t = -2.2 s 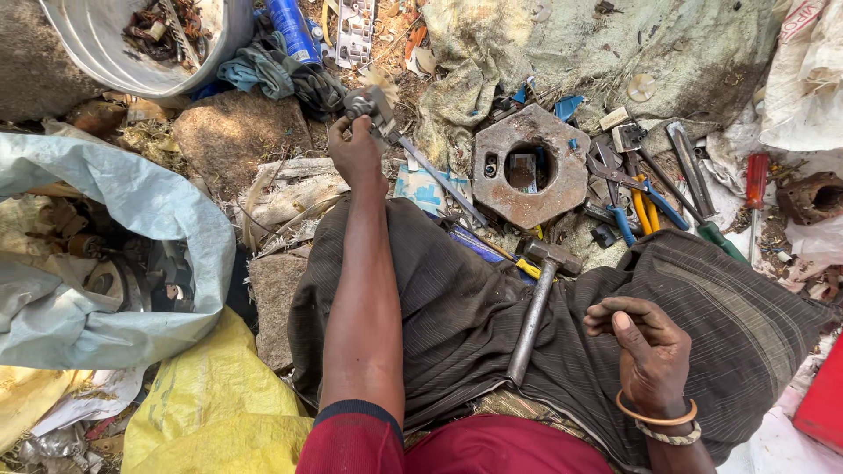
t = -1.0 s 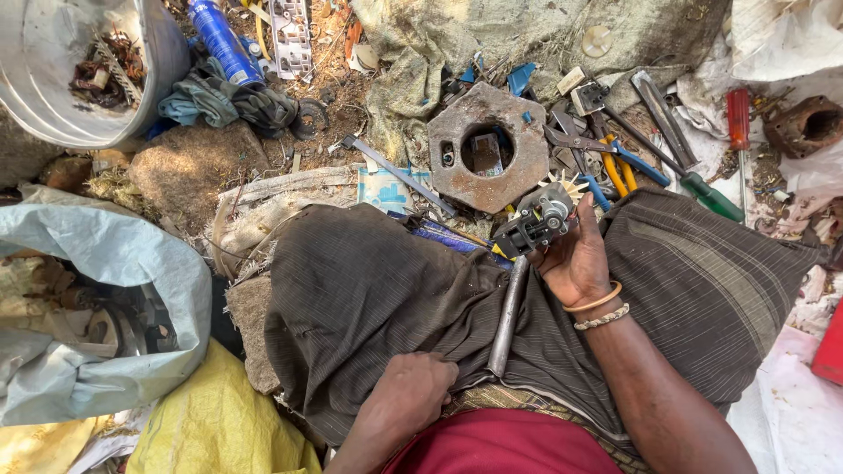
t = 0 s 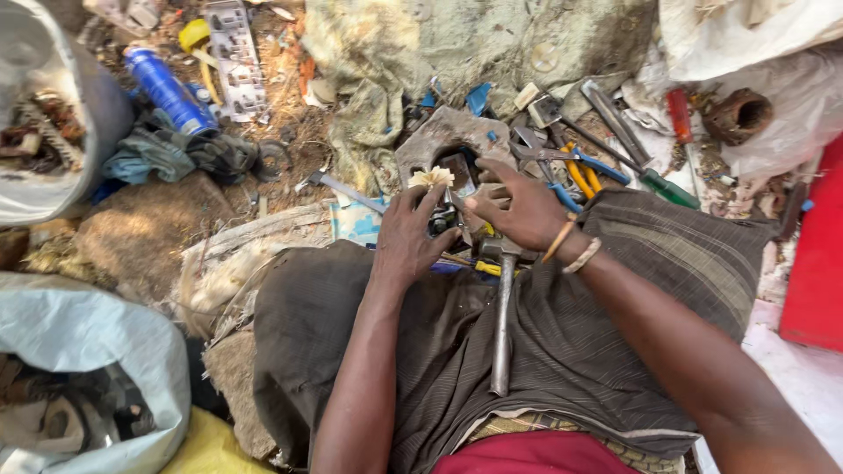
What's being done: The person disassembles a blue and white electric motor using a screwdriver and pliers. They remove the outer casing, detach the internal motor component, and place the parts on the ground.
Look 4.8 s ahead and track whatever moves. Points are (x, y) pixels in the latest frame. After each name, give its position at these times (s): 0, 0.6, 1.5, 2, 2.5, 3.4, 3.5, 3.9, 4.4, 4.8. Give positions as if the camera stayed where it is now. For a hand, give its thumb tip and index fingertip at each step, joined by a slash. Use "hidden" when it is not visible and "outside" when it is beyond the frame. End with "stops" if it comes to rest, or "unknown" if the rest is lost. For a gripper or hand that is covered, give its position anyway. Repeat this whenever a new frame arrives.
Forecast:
small electric motor with white fan: (441, 208) (449, 198) (448, 202) (415, 184) (408, 177) (414, 185) (415, 185) (418, 186) stops
red-handled screwdriver: (686, 142) (686, 142) (680, 154) (751, 145) (556, 258) (528, 241) (526, 239) (530, 230) (549, 226) (544, 208)
left hand: (458, 237)/(443, 183) (471, 222)/(449, 176) (472, 255)/(453, 180) (458, 208)/(402, 154) (449, 187)/(388, 146) (448, 198)/(422, 168) (448, 198)/(423, 168) (450, 197)/(426, 170) stops
right hand: (473, 205)/(488, 164) (579, 196)/(592, 187) (664, 150)/(686, 130) (755, 205)/(744, 191) (598, 294)/(603, 269) (570, 278)/(575, 253) (568, 277)/(573, 251) (578, 272)/(578, 246) (593, 245)/(592, 238) (585, 248)/(576, 213)

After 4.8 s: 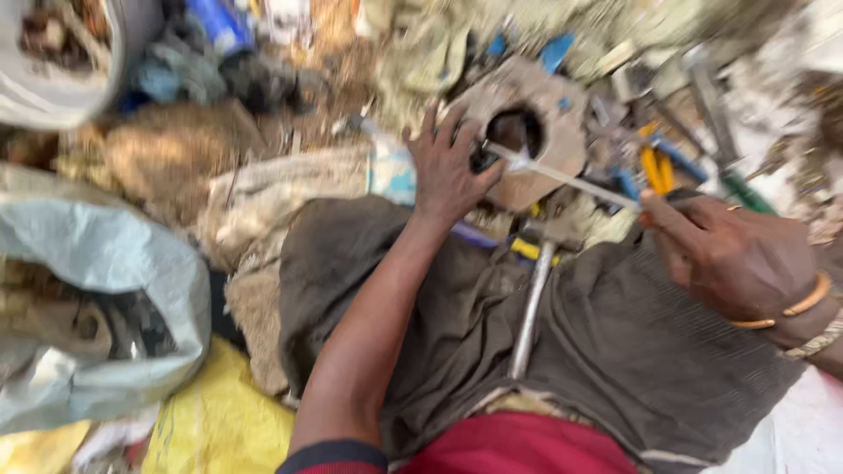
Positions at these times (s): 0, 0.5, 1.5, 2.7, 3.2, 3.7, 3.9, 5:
small electric motor with white fan: (472, 147) (476, 156) (467, 144) (447, 155) (464, 180) (469, 179) (507, 158) (528, 140)
red-handled screwdriver: (609, 195) (617, 209) (714, 150) stops
yellow-handled screwdriver: (508, 241) (508, 241) (503, 235) (593, 259) (652, 246) (646, 243) (642, 243) (630, 245)
left hand: (503, 167)/(478, 128) (505, 169)/(481, 134) (503, 167)/(474, 116) (484, 184)/(451, 140) (508, 201)/(503, 160) (484, 195)/(483, 164) (534, 184)/(523, 143) (573, 172)/(555, 130)
right hand: (646, 250)/(645, 208) (666, 234)/(657, 210) (513, 241)/(516, 238) (611, 287)/(607, 262) (663, 297)/(660, 273) (653, 290)/(651, 267) (649, 287)/(646, 264) (646, 285)/(656, 265)

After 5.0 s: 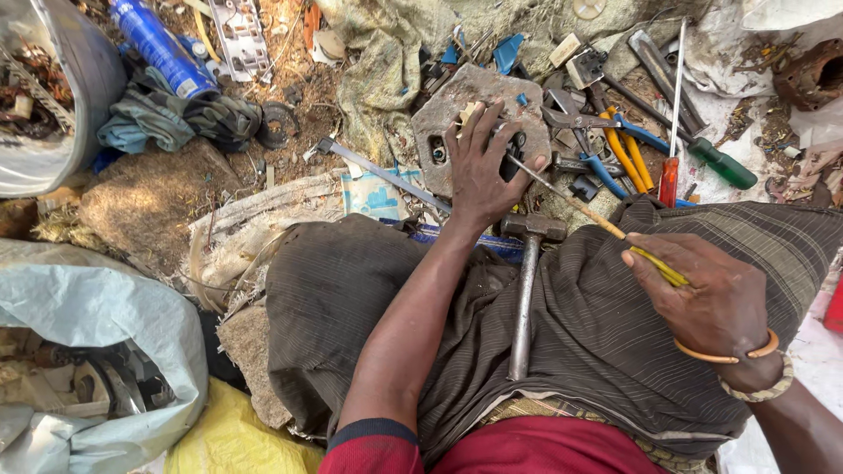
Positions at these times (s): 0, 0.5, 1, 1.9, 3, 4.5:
yellow-handled screwdriver: (603, 224) (609, 212) (615, 208) (622, 201) (619, 196) (626, 183)
left hand: (544, 164)/(519, 126) (546, 164)/(524, 130) (544, 163)/(525, 131) (545, 165)/(527, 134) (536, 174)/(522, 128) (525, 192)/(492, 108)
right hand: (629, 262)/(635, 240) (641, 255)/(642, 231) (647, 252)/(645, 227) (663, 226)/(657, 207) (668, 226)/(647, 193) (673, 205)/(690, 197)

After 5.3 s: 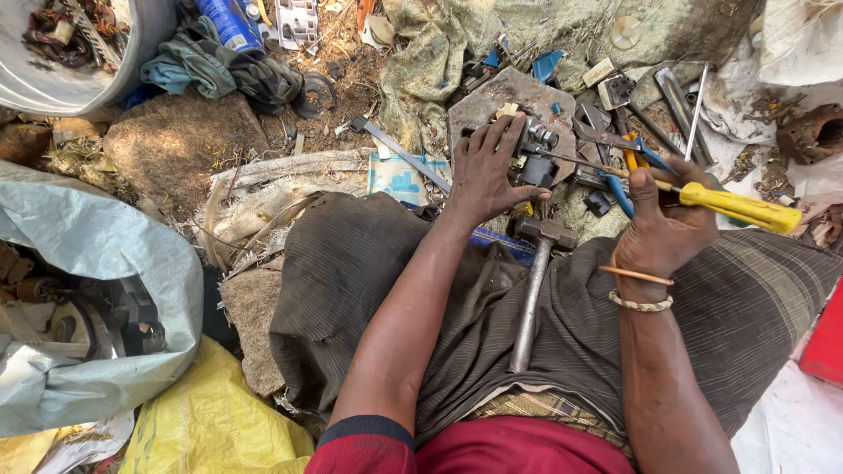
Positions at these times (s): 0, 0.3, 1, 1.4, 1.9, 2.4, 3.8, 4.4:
yellow-handled screwdriver: (661, 186) (667, 179) (681, 172) (678, 178) (680, 176) (682, 174) (665, 170) (647, 166)
left hand: (549, 205)/(521, 117) (550, 206)/(523, 118) (555, 207)/(527, 116) (554, 208)/(527, 116) (555, 209)/(521, 112) (555, 209)/(520, 113) (544, 198)/(517, 116) (519, 164)/(513, 134)
right hand: (640, 169)/(686, 153) (636, 165)/(685, 151) (650, 171)/(691, 152) (647, 168)/(687, 149) (644, 171)/(681, 148) (641, 170)/(670, 149) (620, 169)/(656, 142) (606, 162)/(643, 132)

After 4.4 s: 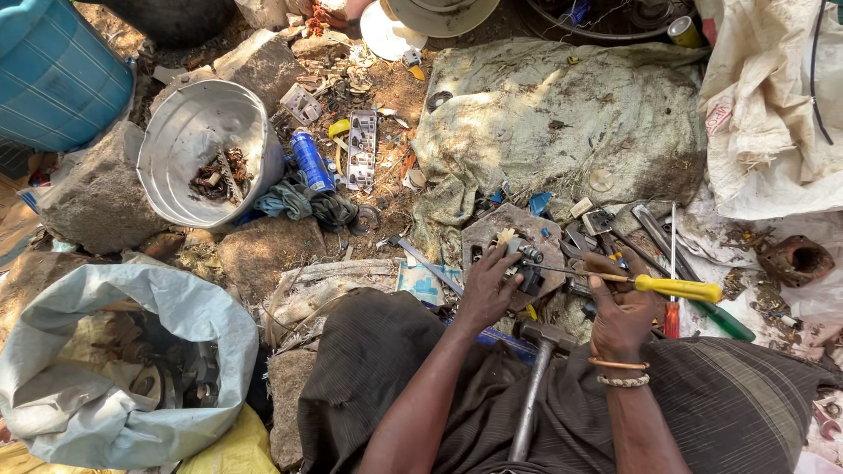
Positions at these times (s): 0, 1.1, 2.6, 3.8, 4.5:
yellow-handled screwdriver: (624, 279) (651, 285) (648, 287) (588, 355) (591, 354)
left hand: (524, 277)/(519, 253) (522, 288)/(538, 244) (538, 286)/(512, 258) (561, 292)/(525, 248) (563, 297)/(529, 249)
right hand: (589, 275)/(617, 252) (634, 270)/(647, 262) (644, 325)/(655, 315) (605, 396)/(610, 376) (621, 387)/(612, 372)

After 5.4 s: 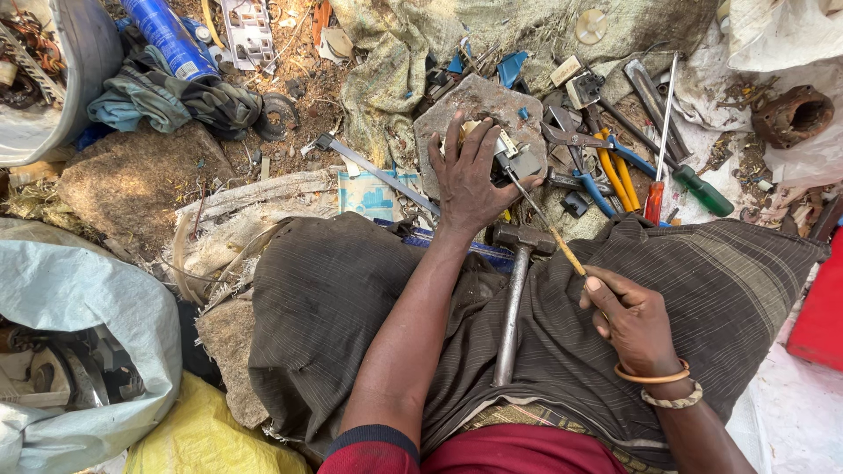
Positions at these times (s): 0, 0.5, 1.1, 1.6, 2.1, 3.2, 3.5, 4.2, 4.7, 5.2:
yellow-handled screwdriver: (569, 255) (567, 254) (582, 248) (581, 234) (579, 238) (572, 246) (576, 246) (581, 232) stops
left hand: (541, 187)/(497, 132) (542, 181)/(498, 134) (539, 176)/(491, 124) (533, 174)/(493, 115) (515, 176)/(496, 146) (536, 174)/(531, 183) (537, 174)/(532, 184) (547, 181)/(559, 180) (555, 180)/(558, 174) (557, 183)/(558, 175)
right hand: (594, 284)/(583, 271) (594, 285)/(582, 271) (605, 267)/(590, 257) (600, 264)/(604, 253) (592, 264)/(601, 254) (594, 274)/(588, 268) (591, 276)/(596, 263) (584, 241)/(583, 245) (571, 245)/(575, 242) (571, 243)/(580, 238)

